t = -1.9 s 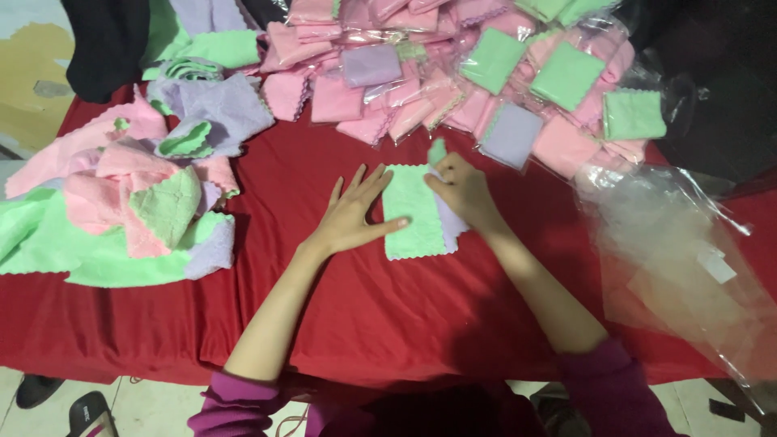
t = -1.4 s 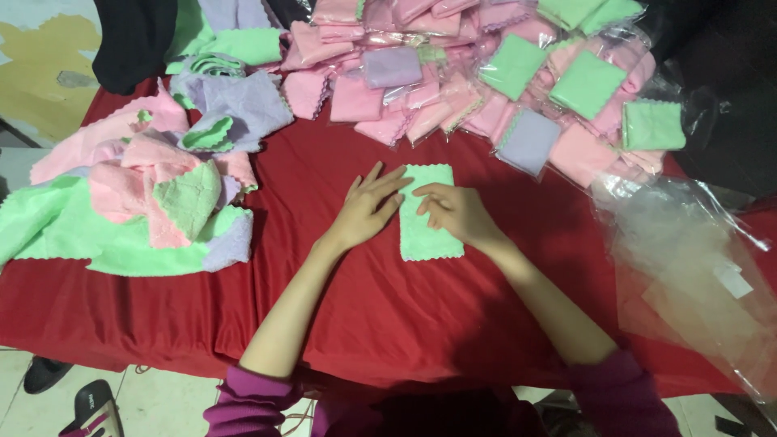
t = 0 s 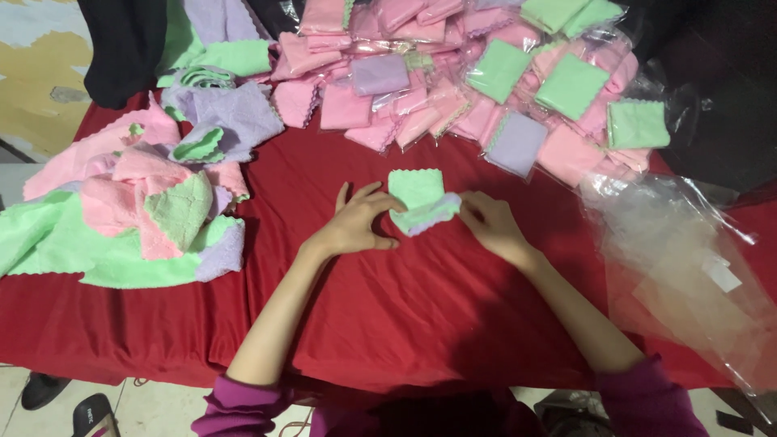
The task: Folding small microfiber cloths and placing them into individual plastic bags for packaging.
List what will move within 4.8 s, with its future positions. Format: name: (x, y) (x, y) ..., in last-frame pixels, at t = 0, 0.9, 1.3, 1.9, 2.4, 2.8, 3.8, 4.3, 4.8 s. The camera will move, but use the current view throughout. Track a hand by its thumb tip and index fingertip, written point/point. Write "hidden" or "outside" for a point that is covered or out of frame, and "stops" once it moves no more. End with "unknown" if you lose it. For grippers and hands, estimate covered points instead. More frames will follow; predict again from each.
green and lilac microfiber cloth: (420, 203) (416, 188) (418, 184) (417, 189) (417, 189) (417, 189) (417, 189) (444, 191) (444, 211)
small clear plastic bag: hidden hidden hidden hidden (644, 229) (651, 167) (363, 177) (342, 163) (360, 168)
left hand: (392, 248)/(403, 217) (395, 184)/(383, 193) (407, 200)/(413, 174) (362, 179)/(348, 162) (361, 184)/(343, 163) (387, 183)/(379, 155) (366, 170)/(369, 155) (335, 157)/(339, 145) (350, 162)/(353, 145)
right hand: (459, 208)/(453, 206) (428, 170)/(447, 183) (433, 201)/(425, 178) (536, 211)/(540, 186) (650, 223)/(654, 219) (662, 160)/(669, 138) (427, 230)/(428, 226) (451, 198)/(467, 176) (454, 182)/(444, 186)

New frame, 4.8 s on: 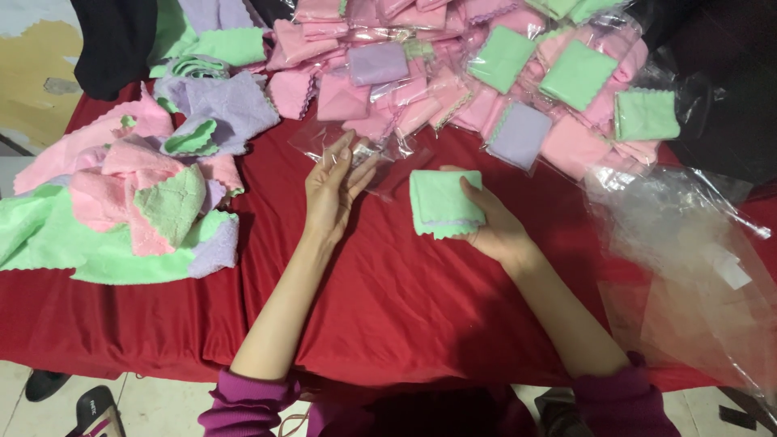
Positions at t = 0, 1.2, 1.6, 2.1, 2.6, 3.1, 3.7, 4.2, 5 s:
green and lilac microfiber cloth: (444, 203) (447, 191) (447, 187) (431, 180) (415, 179) (392, 167) (398, 169) (397, 174) (408, 204)
small clear plastic bag: (358, 158) (392, 158) (398, 164) (393, 169) (397, 171) (381, 166) (389, 170) (394, 174) (414, 206)
left hand: (348, 152)/(351, 134) (402, 189)/(390, 144) (415, 200)/(386, 151) (411, 191)/(384, 149) (423, 204)/(415, 179) (380, 166)/(383, 156) (390, 175)/(387, 162) (379, 169)/(381, 159) (401, 195)/(405, 171)
right hand: (454, 173)/(445, 176) (434, 200)/(458, 179) (446, 185)/(461, 172) (437, 184)/(444, 173) (437, 192)/(441, 185) (421, 213)/(407, 196) (415, 222)/(393, 200) (405, 235)/(392, 197) (441, 201)/(425, 192)

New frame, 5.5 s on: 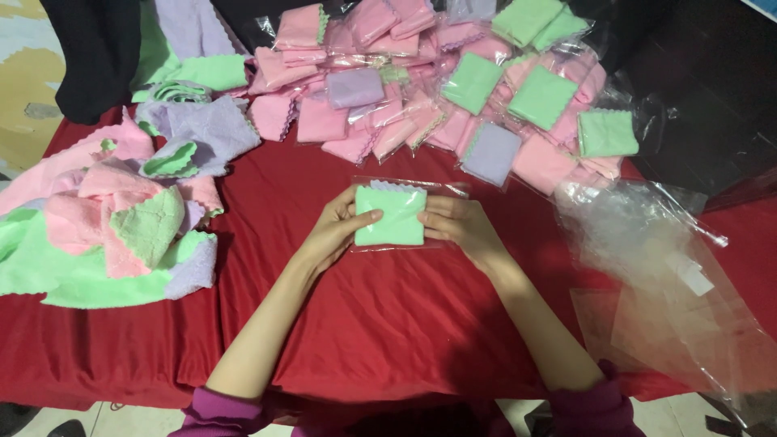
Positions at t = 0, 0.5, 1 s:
green and lilac microfiber cloth: (390, 215) (380, 192) (461, 133)
small clear plastic bag: (401, 215) (383, 186) (461, 128)
left hand: (383, 214)/(382, 190) (366, 200)/(356, 188) (378, 209)/(376, 191)
right hand: (411, 217)/(411, 201) (408, 223)/(406, 208) (501, 171)/(487, 147)

